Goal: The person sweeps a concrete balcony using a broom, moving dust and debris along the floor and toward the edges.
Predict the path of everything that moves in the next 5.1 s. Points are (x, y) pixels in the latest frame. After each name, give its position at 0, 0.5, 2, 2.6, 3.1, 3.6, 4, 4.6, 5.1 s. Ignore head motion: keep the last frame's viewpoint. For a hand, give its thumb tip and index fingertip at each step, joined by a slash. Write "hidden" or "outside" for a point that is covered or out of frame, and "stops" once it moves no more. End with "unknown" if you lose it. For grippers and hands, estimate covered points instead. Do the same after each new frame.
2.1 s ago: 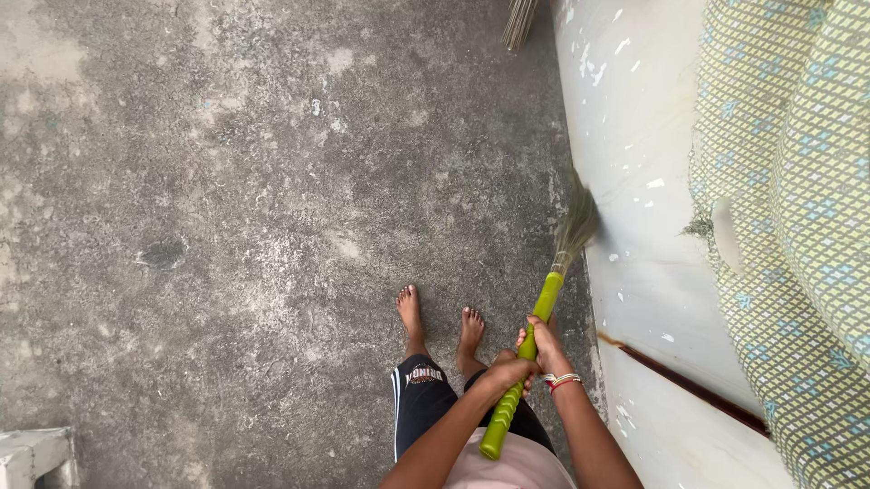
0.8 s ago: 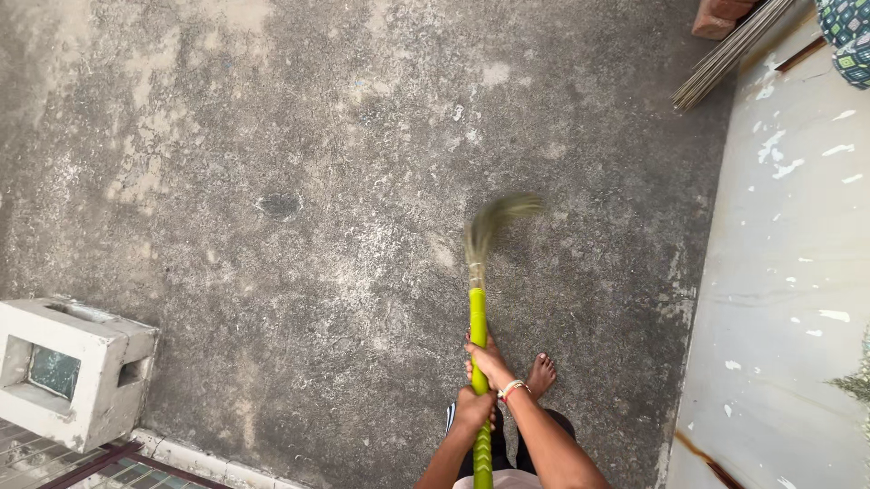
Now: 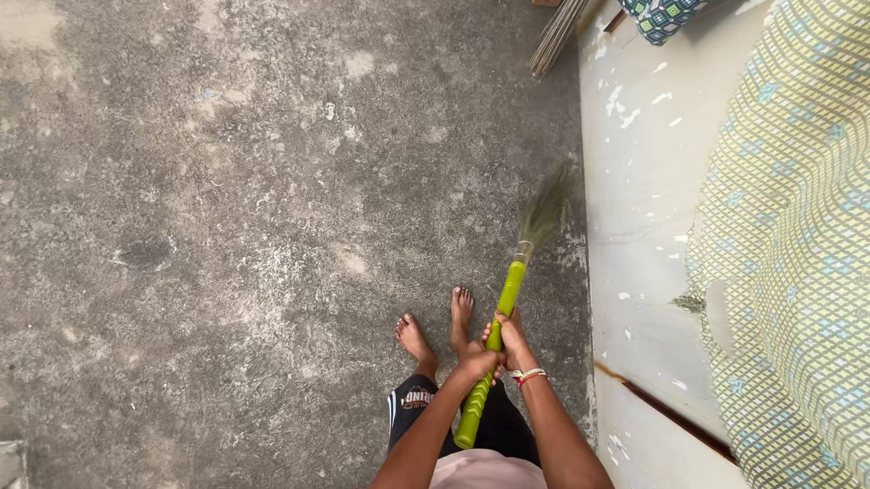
grass broom with lime-green handle: (510, 288) (422, 268) (520, 268) (331, 264) (298, 299) (224, 277) (277, 289) (144, 263) (123, 311)
left hand: (501, 358)/(499, 358) (488, 337)/(487, 338) (513, 331)/(511, 332) (370, 341)/(370, 341) (325, 357)/(327, 357) (266, 355)/(266, 352) (294, 353)/(295, 359) (187, 336)/(189, 334) (163, 356)/(168, 360)
right hand: (491, 309)/(496, 306) (438, 309)/(438, 283) (491, 291)/(495, 296) (337, 308)/(344, 310) (294, 329)/(300, 332) (240, 319)/(252, 314) (263, 327)/(267, 328) (172, 311)/(180, 302) (139, 349)/(144, 351)

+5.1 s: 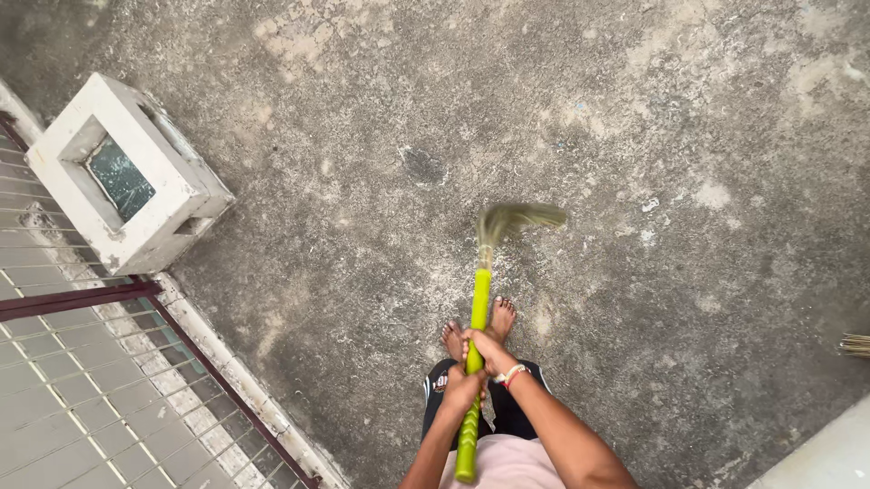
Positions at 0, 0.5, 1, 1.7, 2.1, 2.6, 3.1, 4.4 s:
grass broom with lime-green handle: (480, 297) (491, 241) (381, 212) (416, 225) (324, 133) (384, 122) (310, 100) outside
left hand: (487, 370)/(484, 373) (487, 328)/(483, 323) (384, 276)/(383, 276) (400, 274)/(396, 275) (332, 191)/(332, 193) (364, 193)/(364, 199) (330, 149)/(331, 155) (258, 65)/(260, 59)
right hand: (461, 331)/(463, 336) (472, 282)/(477, 281) (373, 248)/(375, 250) (390, 228)/(393, 234) (313, 162)/(318, 166) (360, 155)/(363, 159) (306, 130)/(309, 133) (265, 42)/(276, 45)

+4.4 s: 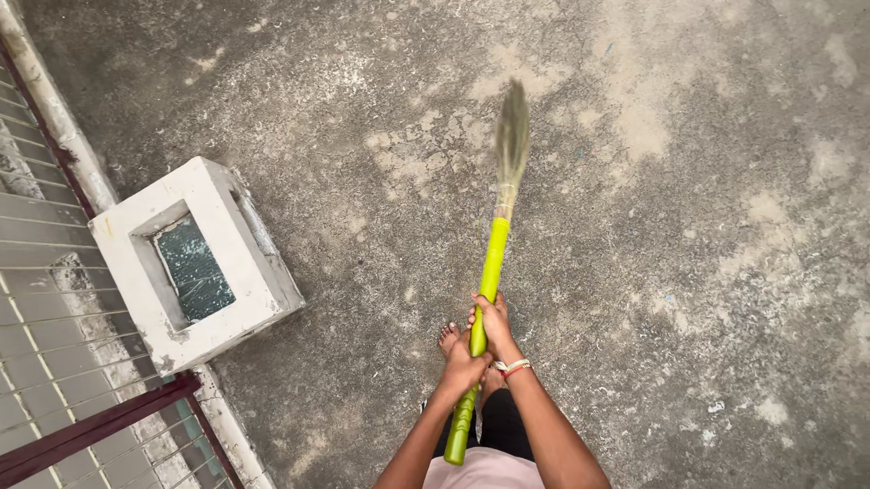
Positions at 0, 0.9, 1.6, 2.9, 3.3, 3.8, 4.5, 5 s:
grass broom with lime-green handle: (495, 254) (489, 297) (619, 453) outside (736, 471) outside outside outside
left hand: (489, 355)/(486, 342) (484, 398)/(480, 386) outside outside outside outside outside outside
right hand: (475, 297)/(481, 296) (467, 340)/(471, 337) (582, 454)/(581, 456) outside (681, 486)/(683, 482) outside outside outside

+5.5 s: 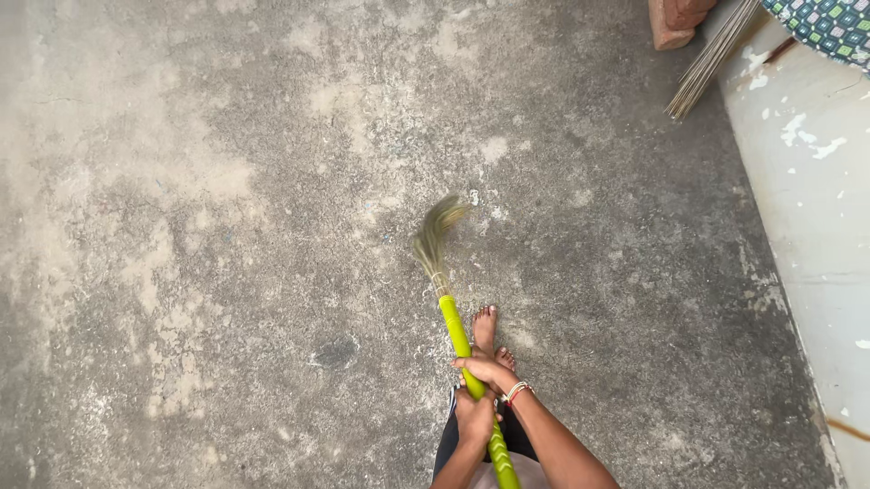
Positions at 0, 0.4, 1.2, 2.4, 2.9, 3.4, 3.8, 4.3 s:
grass broom with lime-green handle: (455, 326) (525, 287) (494, 300) (602, 272) (763, 241) (574, 275) (554, 257) (525, 278)
left hand: (493, 386)/(483, 392) (558, 372)/(540, 364) (557, 343)/(537, 347) (669, 326)/(644, 327) (788, 326)/(752, 304) (639, 322)/(618, 316) (633, 331)/(591, 317) (552, 336)/(541, 331)
right hand: (450, 361)/(455, 361) (519, 329)/(520, 325) (521, 325)/(515, 329) (620, 310)/(618, 310) (740, 283)/(734, 286) (578, 307)/(580, 308) (573, 301)/(572, 301) (519, 309)/(522, 313)

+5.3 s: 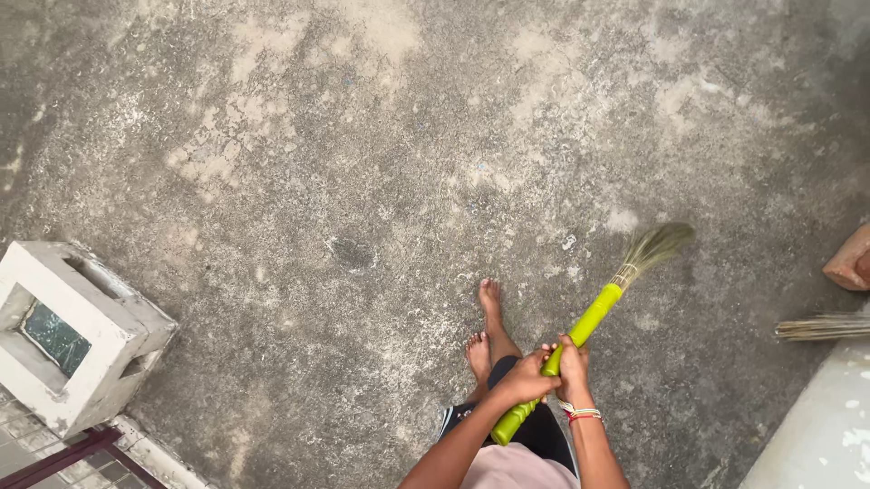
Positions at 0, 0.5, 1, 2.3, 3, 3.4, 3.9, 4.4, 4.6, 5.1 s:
grass broom with lime-green handle: (594, 314) (392, 228) (494, 197) (356, 173) (181, 129) (236, 77) (239, 158) (48, 65) (91, 60) (108, 145)
left hand: (556, 379)/(548, 354) (434, 280)/(419, 271) (504, 283)/(484, 264) (314, 257)/(309, 236) (188, 188)/(191, 190) (214, 171)/(207, 158) (190, 206)/(199, 206) (30, 139)/(39, 137) (71, 154)/(62, 134) (55, 188)/(69, 187)
right hand: (561, 331)/(562, 335) (398, 260)/(401, 260) (483, 238)/(487, 238) (338, 216)/(341, 220) (192, 171)/(196, 172) (233, 133)/(240, 135) (226, 188)/(223, 189) (64, 121)/(73, 122) (93, 115)/(99, 116) (108, 172)/(106, 173)

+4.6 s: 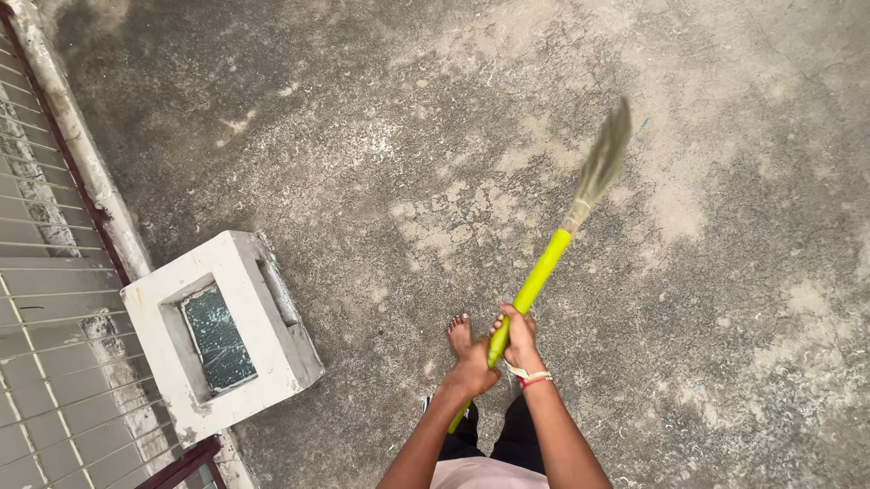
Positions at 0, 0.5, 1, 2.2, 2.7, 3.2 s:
grass broom with lime-green handle: (544, 266) (480, 320) (472, 217) (496, 364) (521, 199) (511, 348)
left hand: (492, 371)/(486, 337) (438, 373)/(435, 359) (453, 332)/(442, 300) (517, 406)/(507, 394) (514, 478)/(506, 475) (486, 465)/(483, 461)
right hand: (502, 305)/(505, 308) (447, 325)/(448, 329) (454, 259)/(456, 263) (531, 366)/(536, 350) (546, 239)/(559, 227) (562, 334)/(535, 333)

